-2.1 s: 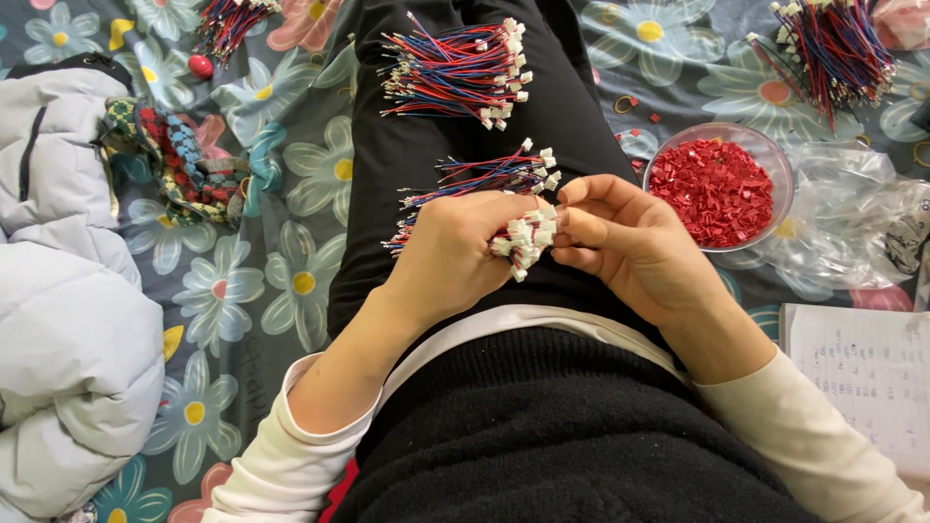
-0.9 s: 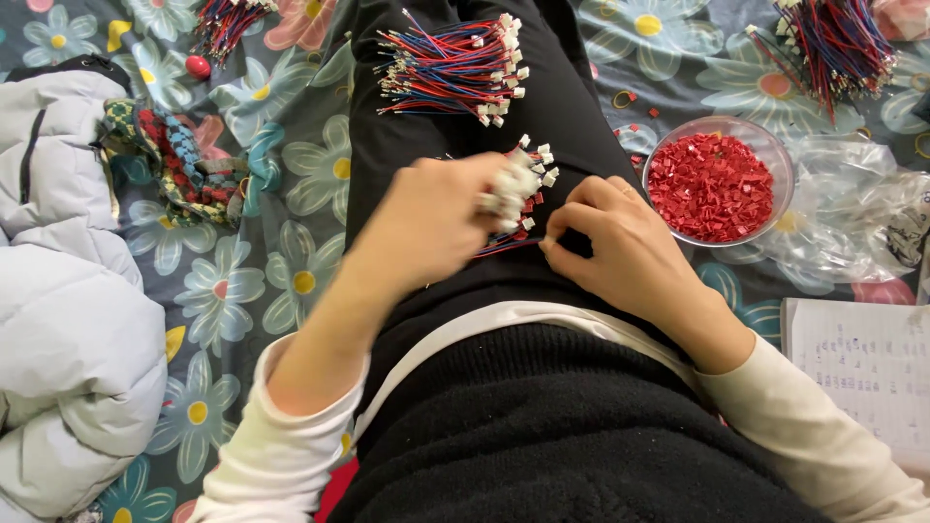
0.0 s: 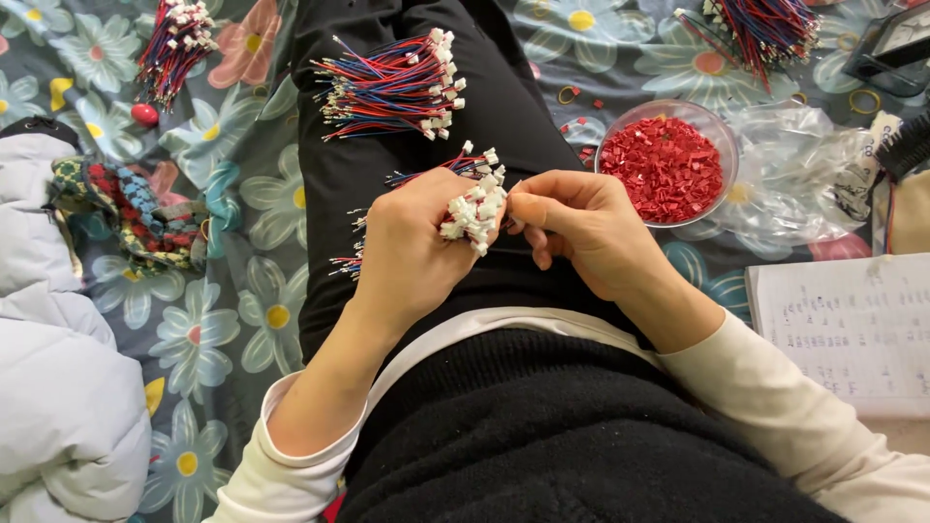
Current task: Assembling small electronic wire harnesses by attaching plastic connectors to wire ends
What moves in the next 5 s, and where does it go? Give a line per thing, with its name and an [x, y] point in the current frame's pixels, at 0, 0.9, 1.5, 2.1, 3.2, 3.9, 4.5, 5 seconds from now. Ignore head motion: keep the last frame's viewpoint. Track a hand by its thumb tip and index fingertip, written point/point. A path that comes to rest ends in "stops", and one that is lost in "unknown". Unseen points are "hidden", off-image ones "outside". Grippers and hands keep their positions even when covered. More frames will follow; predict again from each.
bundle of wires with clustered white connectors: [472, 215] [462, 232] [457, 234] [466, 238] [397, 190] [477, 201] [477, 209] [464, 208]
single wire harness with white connector: hidden hidden hidden hidden [447, 249] [500, 233] [522, 216] [494, 245]
left hand: [501, 221]/[501, 201] [483, 236]/[499, 209] [466, 237]/[495, 218] [463, 247]/[493, 224] [393, 210]/[433, 185] [472, 225]/[469, 208] [483, 230]/[498, 191] [470, 236]/[493, 207]
right hand: [514, 203]/[507, 199] [508, 205]/[496, 219] [507, 206]/[499, 221] [503, 208]/[500, 222] [464, 240]/[462, 226] [516, 225]/[510, 219] [516, 192]/[503, 202] [511, 224]/[497, 228]

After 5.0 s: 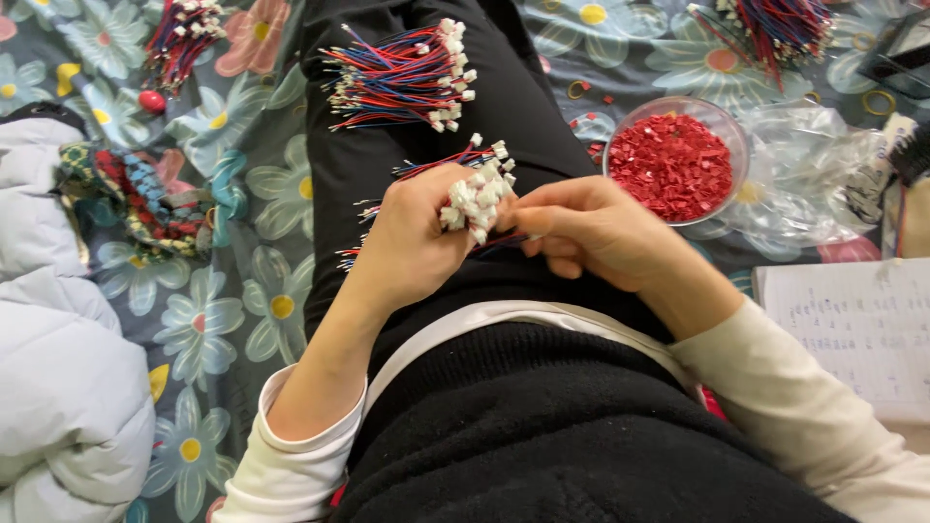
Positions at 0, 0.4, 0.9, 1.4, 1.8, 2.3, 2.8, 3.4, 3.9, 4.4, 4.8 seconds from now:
bundle of wires with clustered white connectors: [474, 202] [483, 220] [501, 217] [487, 180] [478, 179] [493, 196] [481, 191] [481, 197] [476, 206] [484, 216] [478, 217]
single wire harness with white connector: [503, 240] [520, 234] [521, 240] [507, 228] [498, 240] [517, 228] [526, 215] [530, 206] [518, 208] stops
left hand: [479, 231]/[503, 202] [469, 242]/[468, 221] [494, 224]/[494, 206] [514, 204]/[518, 200] [519, 187]/[519, 187] [501, 210]/[520, 188] [519, 202]/[516, 198] [528, 195]/[526, 186] [503, 228]/[504, 195] [511, 225]/[514, 193] [494, 225]/[507, 207]
right hand: [520, 219]/[506, 223] [553, 218]/[544, 214] [536, 234]/[528, 225] [536, 200]/[520, 209] [535, 198]/[516, 206] [538, 188]/[517, 203] [541, 199]/[517, 202] [543, 188]/[525, 189] [532, 195]/[515, 193] [528, 202]/[513, 206] [524, 209]/[511, 206]

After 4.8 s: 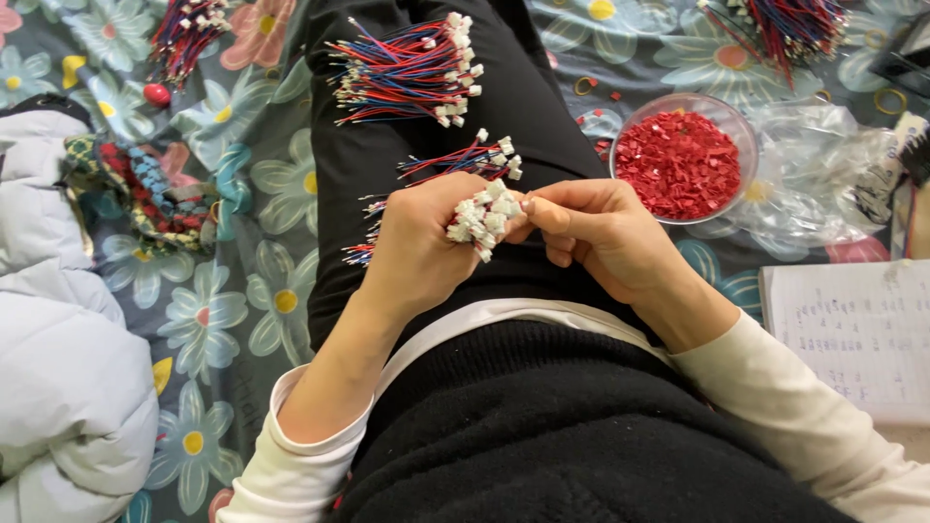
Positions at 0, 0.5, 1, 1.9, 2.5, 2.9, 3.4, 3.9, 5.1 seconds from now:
bundle of wires with clustered white connectors: [482, 218] [483, 231] [372, 176] [493, 174] [483, 191] [474, 208] [471, 213] [462, 211] [404, 196]
single wire harness with white connector: hidden hidden [491, 163] [538, 153] [526, 171] [514, 192] [511, 196] [506, 203] hidden
left hand: [499, 226]/[513, 208] [487, 234]/[518, 213] [424, 182]/[428, 174] [500, 193]/[510, 163] [488, 192]/[530, 156] [462, 220]/[500, 185] [457, 223]/[499, 189] [455, 219]/[492, 197] [414, 222]/[427, 189]
right hand: [529, 209]/[515, 207] [526, 211]/[513, 208] [506, 169]/[503, 163] [545, 150]/[540, 149] [531, 178]/[510, 174] [521, 188]/[500, 185] [513, 201]/[496, 213] [517, 204]/[500, 214] [504, 170]/[513, 149]

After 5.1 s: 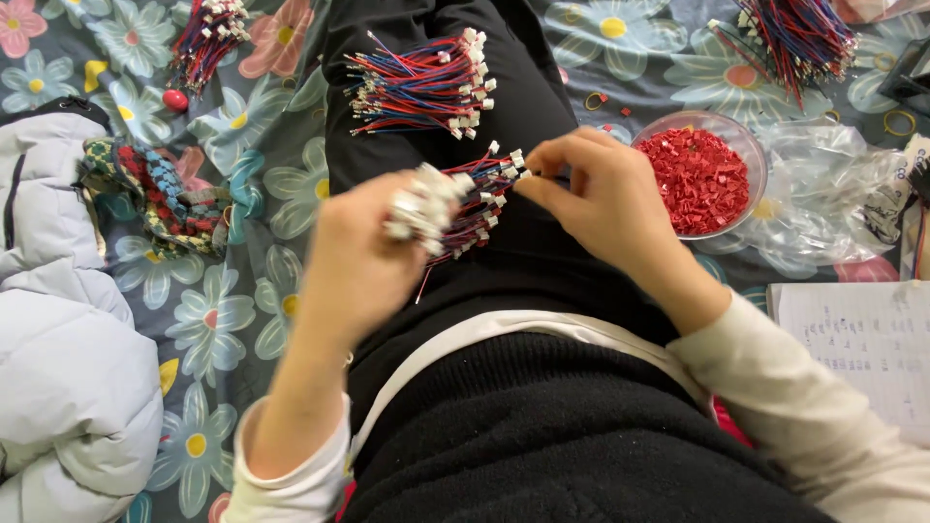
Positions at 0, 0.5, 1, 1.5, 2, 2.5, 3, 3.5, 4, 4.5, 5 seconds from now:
bundle of wires with clustered white connectors: [424, 208] [505, 215] [507, 197] [486, 185] [507, 203] [494, 202] [493, 234] [487, 230] [495, 240] [358, 181] [331, 192]
small bunch of red and blue wires: [469, 208] [469, 208] [469, 208] [469, 208] [469, 208] [469, 208] [469, 208] [469, 208] [469, 208] [444, 208] [421, 241]
single wire harness with white connector: [516, 176] [515, 173] [527, 171] [532, 155] [533, 151] [537, 174] [537, 204] [526, 210] [524, 209] hidden hidden
left hand: [433, 233]/[447, 201] [474, 221]/[480, 217] [496, 214]/[497, 190] [479, 206]/[482, 202] [487, 212]/[485, 208] [538, 197]/[528, 193] [519, 231]/[524, 220] [511, 230]/[524, 208] [492, 243]/[529, 215] [401, 182]/[411, 174] [371, 192]/[372, 224]
right hand: [520, 184]/[530, 164] [526, 191]/[536, 178] [537, 178]/[547, 168] [554, 153]/[578, 145] [565, 145]/[557, 135] [544, 189]/[533, 185] [539, 212]/[526, 217] [535, 209]/[523, 220] [532, 205]/[517, 208] [492, 197]/[440, 134] [467, 267]/[433, 211]

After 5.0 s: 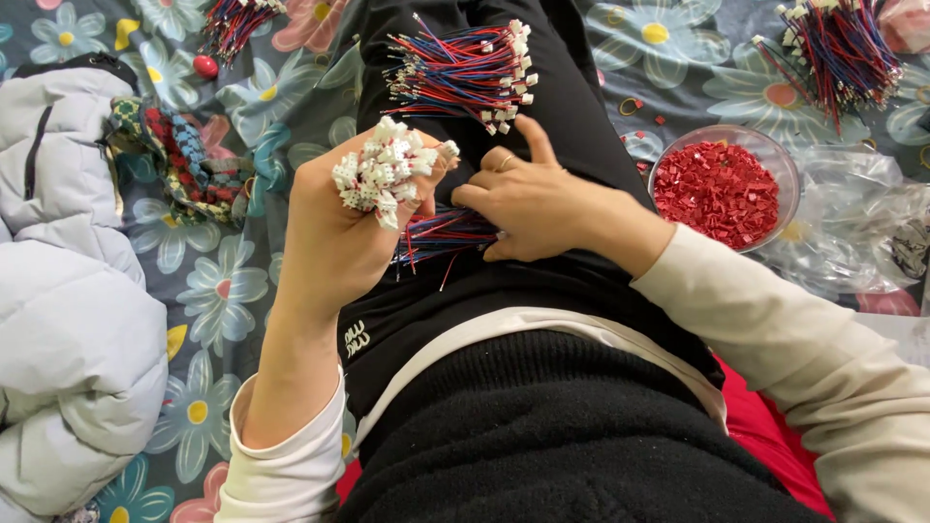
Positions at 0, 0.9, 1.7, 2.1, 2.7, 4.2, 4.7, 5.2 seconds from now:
bundle of wires with clustered white connectors: [387, 174] [319, 158] [377, 163] [402, 169] [416, 173] [490, 267] [459, 265] [469, 190]
small bunch of red and blue wires: [450, 232] [528, 258] stops
left hand: [425, 178]/[424, 211] [388, 144]/[403, 168] [423, 172]/[435, 174] [461, 166]/[463, 186] [469, 177]/[476, 181] [479, 285]/[471, 271] [443, 287]/[444, 270] [474, 202]/[448, 210]
right hand: [494, 263]/[465, 204] [505, 204]/[477, 210] [504, 238]/[483, 202] [492, 236]/[490, 214] [494, 229]/[495, 230] [504, 230]/[510, 221] [578, 172]/[583, 167] [625, 120]/[615, 104]

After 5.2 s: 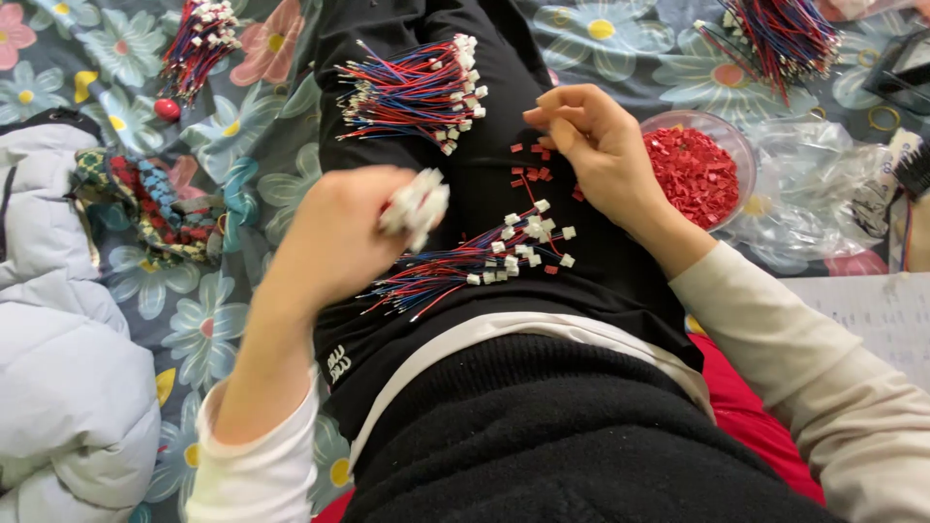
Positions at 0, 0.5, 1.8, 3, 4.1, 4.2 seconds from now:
bundle of wires with clustered white connectors: [413, 208] [539, 142] [455, 184] [448, 227] [451, 251] [449, 254]
left hand: [420, 219]/[395, 230] [516, 147]/[516, 140] [486, 208]/[487, 201] [473, 250]/[472, 220] [480, 237]/[477, 245] [480, 240]/[478, 245]
right hand: [557, 123]/[544, 109] [576, 126]/[567, 112] [519, 235]/[513, 194] [492, 242]/[492, 213] [496, 221]/[489, 239] [494, 223]/[488, 240]

